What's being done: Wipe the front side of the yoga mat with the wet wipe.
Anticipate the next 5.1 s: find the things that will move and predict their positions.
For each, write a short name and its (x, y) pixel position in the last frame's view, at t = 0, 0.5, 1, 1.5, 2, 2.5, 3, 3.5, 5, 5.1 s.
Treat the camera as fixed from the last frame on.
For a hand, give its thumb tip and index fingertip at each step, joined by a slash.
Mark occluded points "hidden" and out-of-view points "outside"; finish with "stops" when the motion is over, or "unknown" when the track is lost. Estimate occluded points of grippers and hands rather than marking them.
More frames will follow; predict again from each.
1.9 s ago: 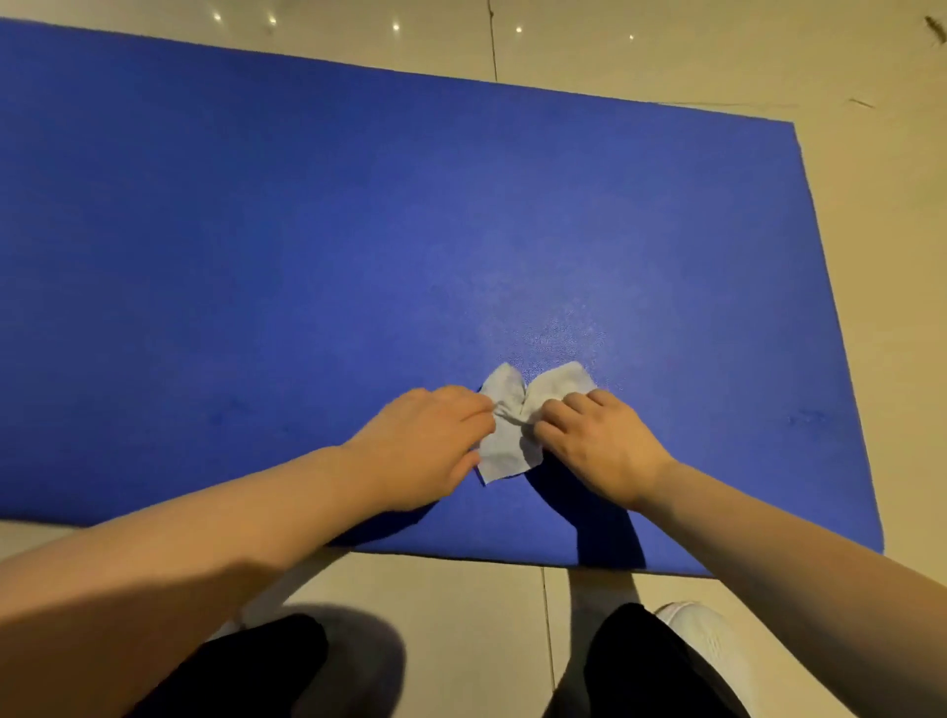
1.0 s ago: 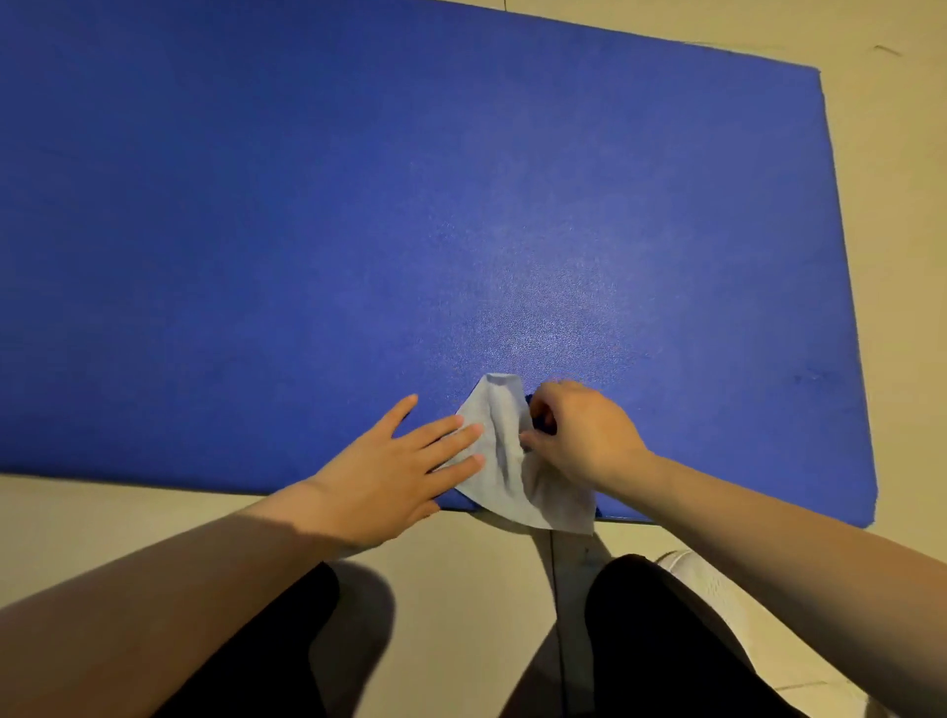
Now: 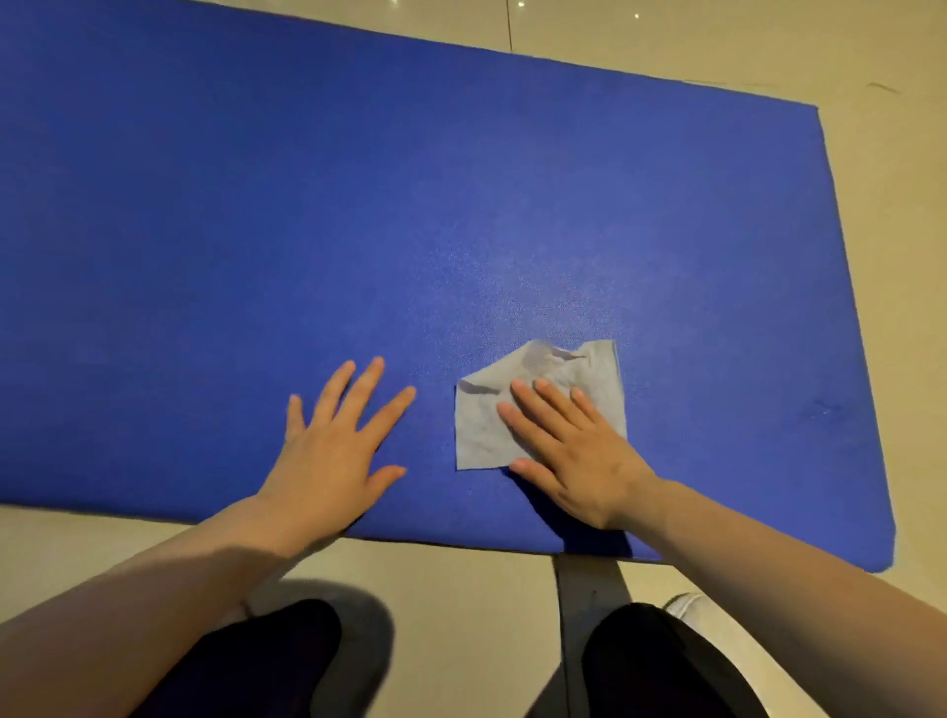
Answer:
white wet wipe: (540, 406) (497, 379) (531, 338) (586, 246) (568, 187) (507, 180) (521, 156) (533, 174) (502, 174) (507, 159)
left hand: (401, 473)/(401, 380) (406, 469)/(379, 345) (407, 469)/(380, 337) (414, 364)/(376, 232) stops
right hand: (515, 454)/(503, 400) (449, 468)/(454, 370) (457, 410)/(470, 330) (499, 272)/(542, 228) (512, 217)/(530, 182) (450, 210)/(471, 168) (467, 181)/(481, 149) (513, 163)/(524, 144) (464, 201)/(489, 157) (460, 183)/(486, 141)

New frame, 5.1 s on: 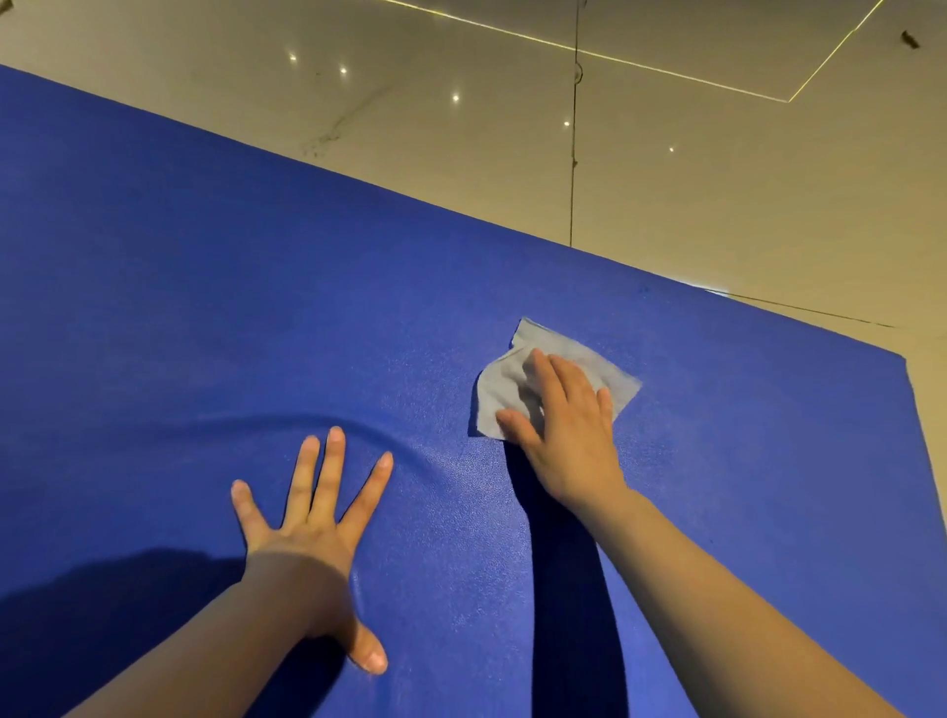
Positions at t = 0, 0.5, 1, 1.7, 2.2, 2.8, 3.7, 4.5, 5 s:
white wet wipe: (552, 385) (549, 395) (496, 591) (502, 569) (522, 511) (579, 486) (568, 358) (651, 308) (560, 263)
left hand: (385, 677)/(377, 457) (393, 672)/(378, 452) outside/(385, 659) (438, 686)/(450, 610) (416, 548)/(373, 464) (421, 550)/(374, 465) (423, 555)/(380, 465) (421, 563)/(385, 470) (419, 552)/(380, 499)
right hand: (492, 408)/(529, 353) (530, 468)/(535, 466) (520, 587)/(527, 599) (457, 645)/(454, 551) (465, 587)/(488, 509) (492, 543)/(546, 457) (507, 407)/(550, 346) (588, 338)/(632, 303) (510, 294)/(540, 252)

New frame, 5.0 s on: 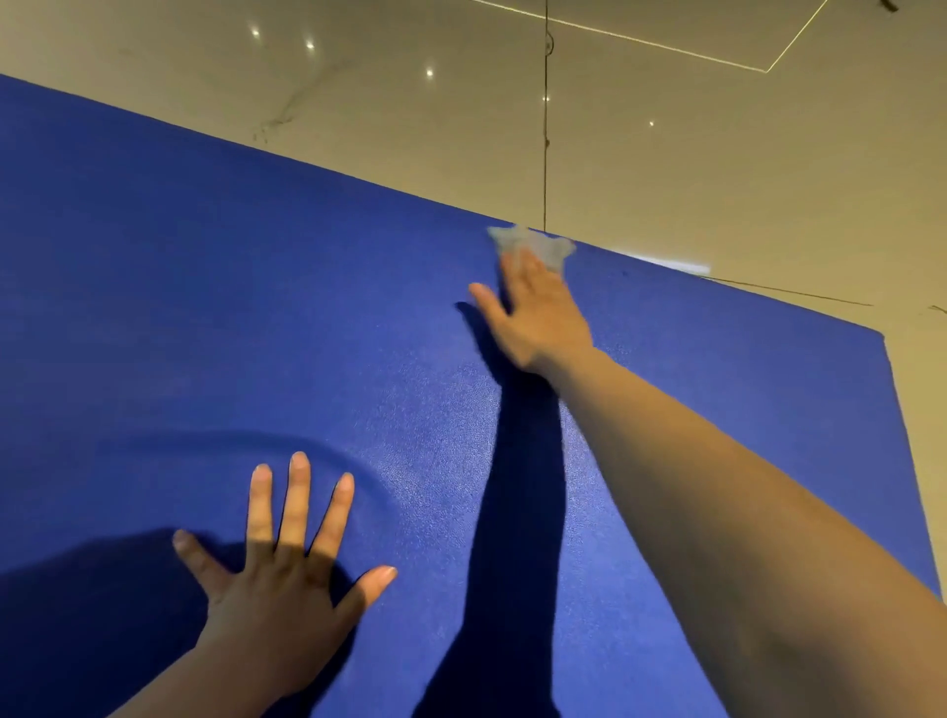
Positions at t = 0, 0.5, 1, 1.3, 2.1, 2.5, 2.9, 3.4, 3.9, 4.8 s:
white wet wipe: (531, 252) (439, 230) (509, 264) (479, 321) (669, 562) outside outside outside outside outside
left hand: (391, 565)/(351, 507) (389, 558)/(346, 505) (391, 564)/(353, 513) (381, 595)/(350, 480) outside outside outside outside outside outside
right hand: (479, 286)/(510, 240) (374, 262)/(405, 213) (440, 287)/(469, 264) (412, 369)/(446, 305) (584, 586)/(629, 529) outside outside outside outside outside

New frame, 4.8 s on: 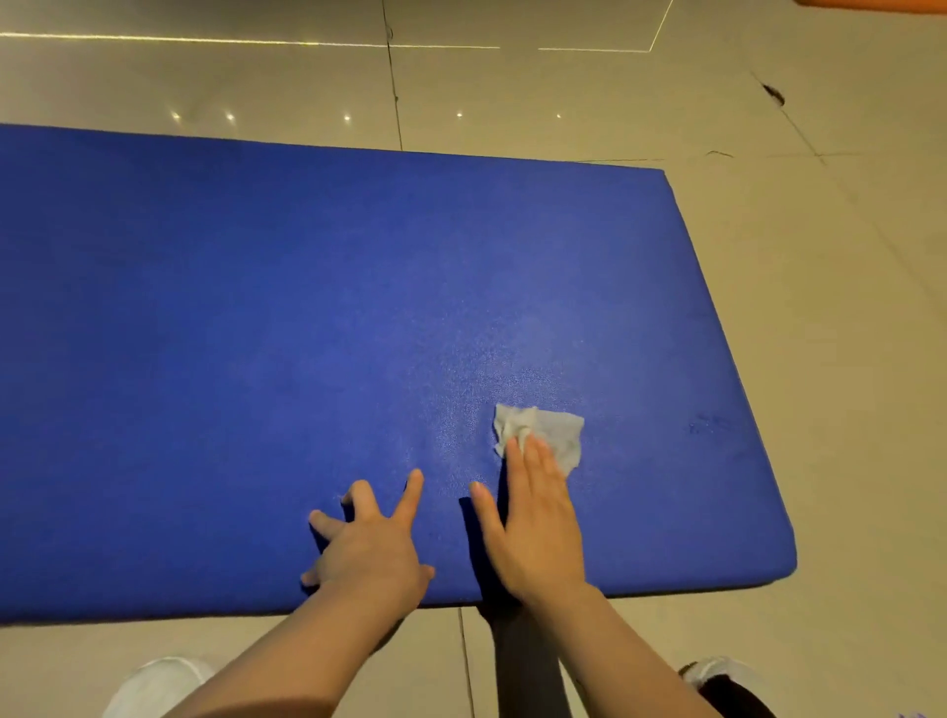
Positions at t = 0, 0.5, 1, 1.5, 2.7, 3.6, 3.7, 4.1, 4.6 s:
white wet wipe: (539, 438) (644, 410) (556, 459) (567, 466) (617, 483) (750, 551) (743, 544) (717, 532) (665, 480)
left hand: (431, 557)/(409, 462) (423, 561)/(411, 464) (419, 563)/(409, 465) (418, 561)/(408, 465) (413, 575)/(407, 476) (415, 583)/(406, 473) (417, 581)/(405, 472) (416, 580)/(403, 470) (463, 566)/(443, 465)
right hand: (478, 487)/(517, 425) (579, 426)/(615, 413) (561, 461)/(576, 406) (508, 492)/(539, 450) (551, 520)/(567, 460) (672, 533)/(722, 518) (666, 527)/(722, 519) (649, 524)/(691, 512) (599, 508)/(639, 457)

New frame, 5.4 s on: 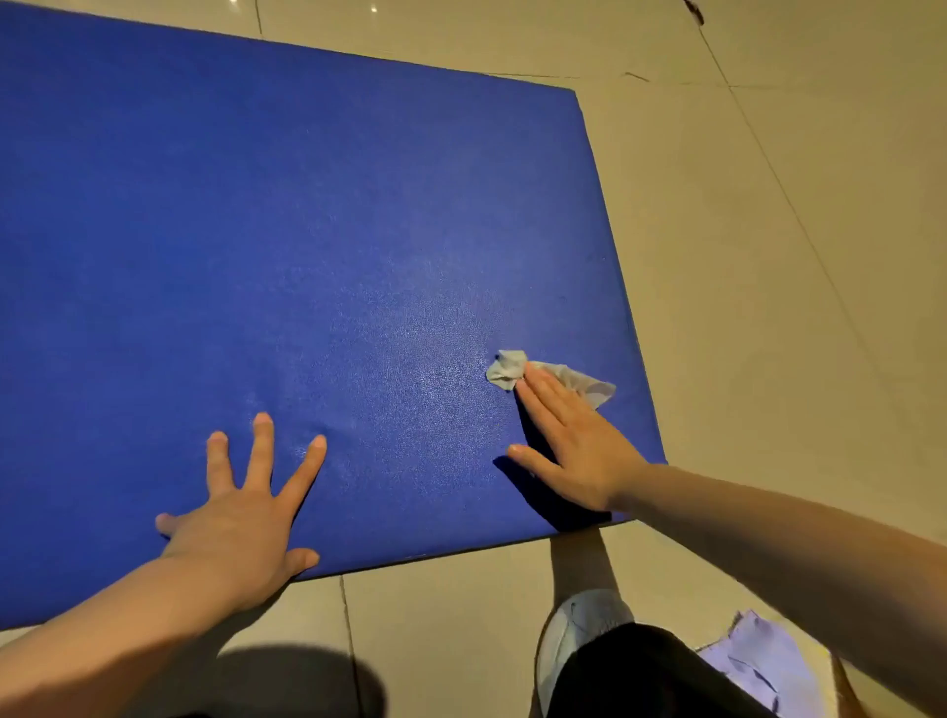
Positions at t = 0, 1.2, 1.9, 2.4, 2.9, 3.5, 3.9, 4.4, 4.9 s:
white wet wipe: (549, 380) (497, 343) (421, 318) (433, 301) (616, 254) (579, 214) (479, 218) (397, 202) (572, 148)
left hand: (323, 547)/(310, 431) (401, 489)/(326, 374) (395, 491)/(319, 379) (395, 488)/(314, 380) (378, 311)/(340, 290) (373, 316)/(333, 292) (373, 316)/(334, 290) (367, 322)/(330, 303) (374, 326)/(329, 303)
right hand: (514, 446)/(519, 374) (457, 397)/(469, 347) (397, 373)/(396, 328) (397, 350)/(408, 312) (588, 252)/(587, 255) (531, 242)/(537, 216) (444, 263)/(440, 219) (362, 254)/(361, 216) (515, 166)/(544, 144)

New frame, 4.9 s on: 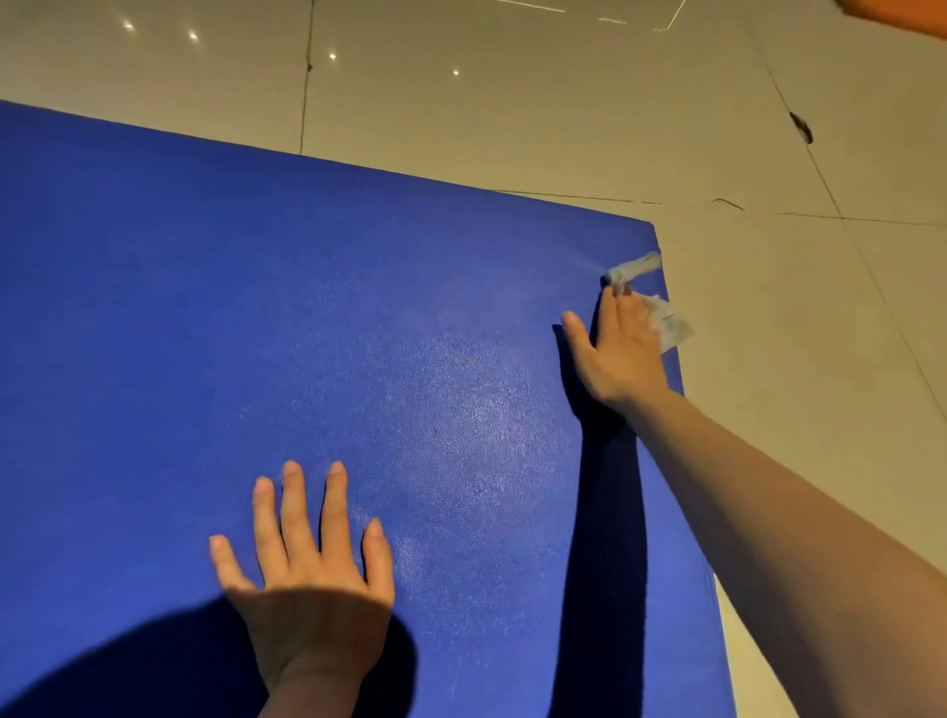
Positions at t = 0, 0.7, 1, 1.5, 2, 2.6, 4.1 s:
white wet wipe: (645, 302) (537, 226) (441, 195) (622, 217) (654, 231) (630, 250) (639, 215)
left hand: (361, 523)/(313, 481) (358, 516)/(325, 472) (359, 518)/(325, 472) (360, 520)/(325, 474) (359, 522)/(324, 476) (357, 527)/(322, 477) (369, 521)/(338, 464)
right hand: (571, 316)/(611, 287) (465, 223)/(504, 208) (382, 225)/(402, 183) (569, 225)/(579, 237) (615, 238)/(644, 249) (565, 277)/(589, 247) (630, 248)/(634, 198)

